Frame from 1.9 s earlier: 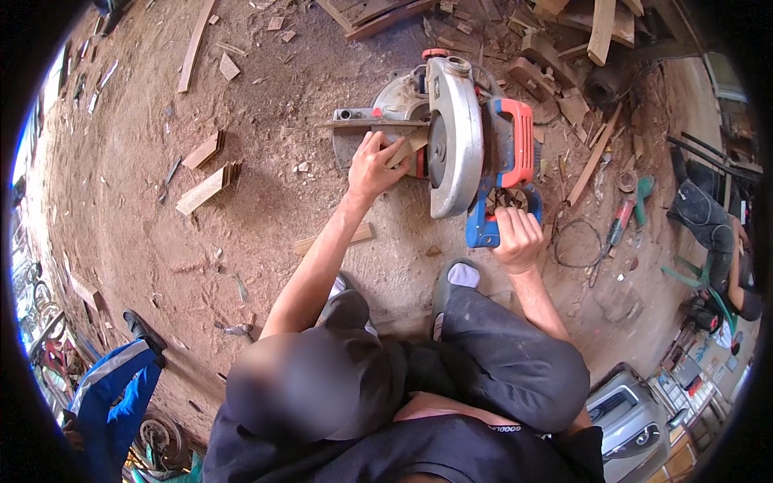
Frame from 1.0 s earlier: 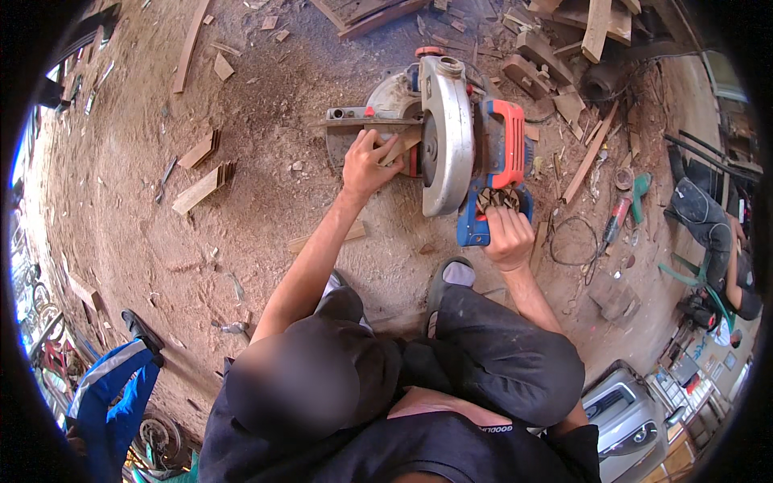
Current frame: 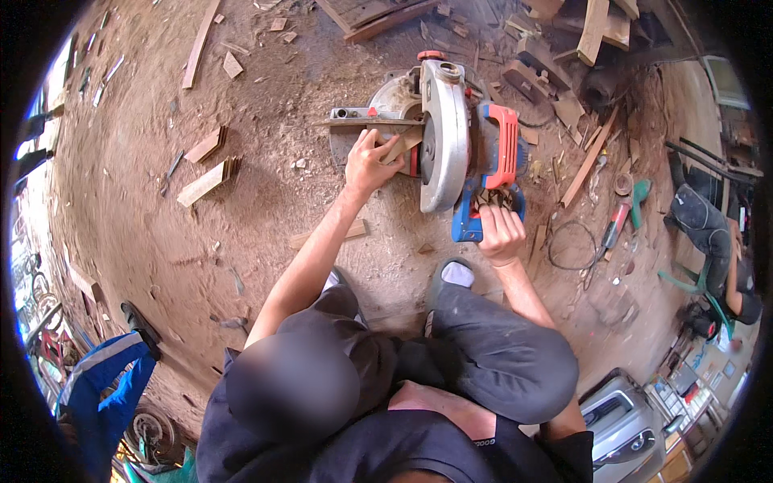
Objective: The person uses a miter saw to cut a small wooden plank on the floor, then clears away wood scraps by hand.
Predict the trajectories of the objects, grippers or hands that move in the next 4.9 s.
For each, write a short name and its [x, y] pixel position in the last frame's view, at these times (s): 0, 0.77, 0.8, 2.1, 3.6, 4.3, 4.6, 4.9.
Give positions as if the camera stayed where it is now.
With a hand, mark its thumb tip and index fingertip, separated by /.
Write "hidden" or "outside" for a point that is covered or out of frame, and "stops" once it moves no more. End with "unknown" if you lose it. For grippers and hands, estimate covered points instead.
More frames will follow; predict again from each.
miter saw with blue handle: [446, 136] [458, 99] [456, 98] [464, 102] stops
short mitered wooden piece: [402, 144] [346, 175] [340, 180] [213, 173] hidden hidden hidden hidden
stack of mitered wooden pieces: [208, 182] [208, 182] [208, 182] [222, 172] [233, 201] [232, 204] [234, 202] [224, 205]
left hand: [398, 156]/[399, 136] [334, 194]/[335, 170] [330, 196]/[331, 172] [209, 189]/[207, 168] [237, 219]/[207, 178] [238, 177]/[220, 150] [234, 184]/[218, 159] [264, 185]/[254, 163]
right hand: [483, 217]/[484, 207] [518, 162]/[524, 134] [525, 152]/[531, 121] [534, 148]/[550, 110] [535, 143]/[550, 110] [546, 149]/[549, 119] [543, 146]/[545, 120] [538, 144]/[543, 114]

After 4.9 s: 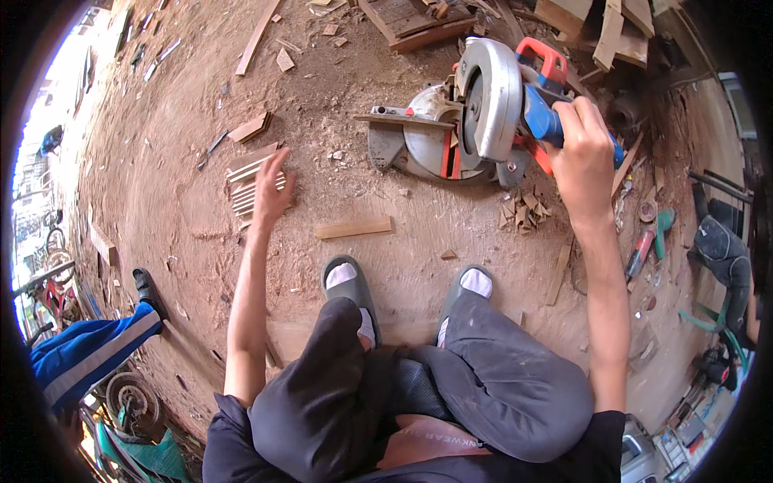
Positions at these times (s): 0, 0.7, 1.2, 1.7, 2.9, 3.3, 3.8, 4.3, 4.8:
small pale wood offcut: hidden hidden hidden hidden [463, 210] [522, 209] hidden hidden hidden
small triangular wood offcut: [448, 255] [448, 255] [448, 255] [448, 255] [448, 255] [448, 255] [450, 251] [411, 248] [573, 204]
left hand: [296, 174]/[291, 152] [353, 231]/[348, 208] [355, 232]/[353, 213] [354, 234]/[354, 215] [354, 233]/[352, 212] [354, 234]/[351, 212] [355, 234]/[352, 211] [351, 235]/[348, 214] [344, 233]/[345, 214]
right hand: [555, 138]/[557, 105] [464, 217]/[468, 193] [452, 167]/[453, 148] [449, 154]/[452, 145] [465, 216]/[467, 204] [518, 212]/[523, 200] [451, 255]/[448, 245] [432, 233]/[415, 242] [606, 226]/[582, 196]

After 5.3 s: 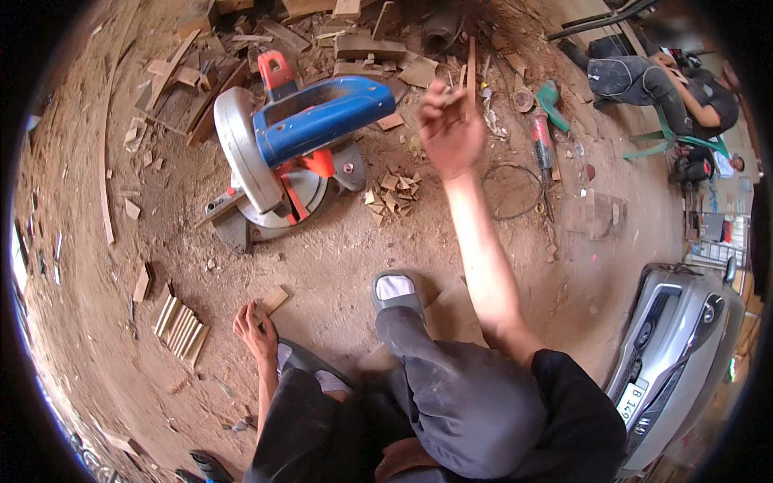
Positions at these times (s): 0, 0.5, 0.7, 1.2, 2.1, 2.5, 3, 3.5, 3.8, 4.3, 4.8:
small triangular wood offcut: [452, 94] [528, 66] [562, 57] [571, 63] [554, 179] [554, 193] [553, 209] [481, 253] [476, 264] [490, 235] [517, 174]
right hand: [481, 100]/[459, 82] [494, 119]/[457, 84] [570, 101]/[524, 39] [614, 104]/[587, 44] [577, 181]/[574, 138] [522, 262]/[505, 233] [566, 225]/[553, 216] [478, 258]/[480, 251] [469, 261]/[475, 262] [458, 263]/[461, 264] [548, 183]/[536, 159]

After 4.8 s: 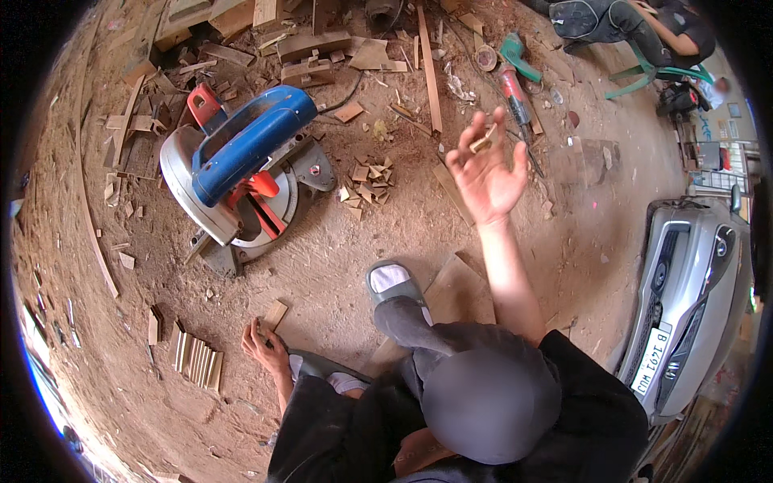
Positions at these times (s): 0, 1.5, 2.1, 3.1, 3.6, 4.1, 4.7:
small triangular wood offcut: [483, 141] hidden [419, 198] [418, 212] stops
right hand: [521, 143]/[502, 120] [287, 283]/[276, 274] [403, 203]/[407, 199] [409, 214]/[411, 212] [410, 211]/[412, 210] [412, 210]/[412, 200] [371, 127]/[360, 121]

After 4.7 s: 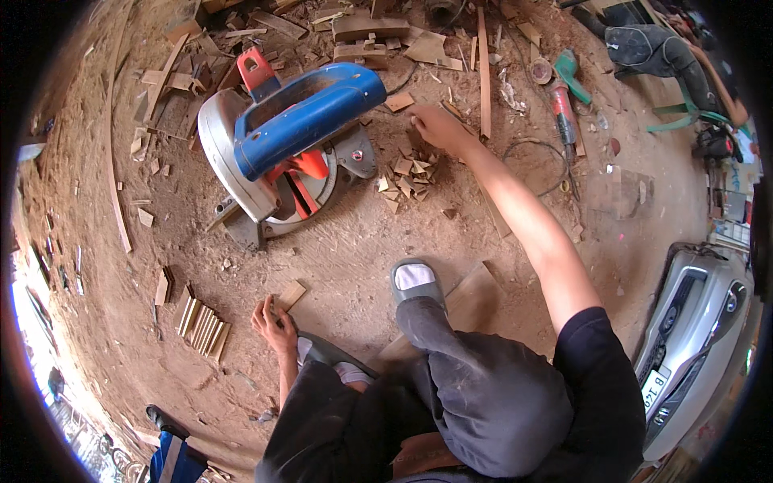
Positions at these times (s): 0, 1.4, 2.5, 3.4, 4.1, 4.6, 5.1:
thin wooden strip: hidden [430, 126] [433, 120] [433, 126] [346, 250] [314, 247] [294, 217]
left hand: [280, 311]/[269, 297] [280, 311]/[268, 297] [280, 312]/[269, 298] [279, 311]/[268, 298] [275, 293]/[294, 283] [296, 277]/[299, 268] [291, 243]/[288, 236]
right hand: [416, 121]/[406, 112] [454, 138]/[450, 138] [463, 136]/[457, 138] [455, 150]/[454, 147] [395, 237]/[388, 227] [379, 229]/[368, 223] [296, 170]/[264, 112]

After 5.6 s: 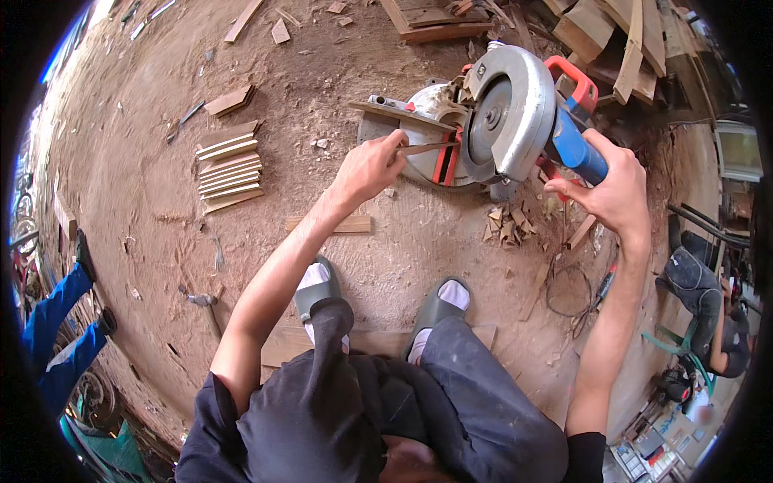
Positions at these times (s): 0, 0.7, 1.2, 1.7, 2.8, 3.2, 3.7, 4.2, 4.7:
miter saw with blue handle: [511, 116] [510, 128] [507, 116] [508, 112] [490, 137] [487, 140] [487, 142] stops
thin wooden strip: [423, 147] [426, 129] [426, 125] [425, 128] [424, 128] [422, 124] [434, 114] stops
left hand: [402, 155]/[402, 143] [403, 135]/[411, 118] [410, 121]/[411, 112] [412, 119]/[412, 114] [410, 118]/[411, 112] [411, 113]/[412, 105] [422, 105]/[432, 98] [424, 107]/[439, 95] [424, 110]/[439, 103]
right hand: [548, 187]/[575, 154] [552, 201]/[574, 174] [557, 190]/[574, 155] [556, 190]/[574, 151] [511, 220]/[533, 195] [500, 236]/[521, 210] [499, 235]/[524, 209] [506, 227]/[526, 212] [506, 230]/[509, 220]

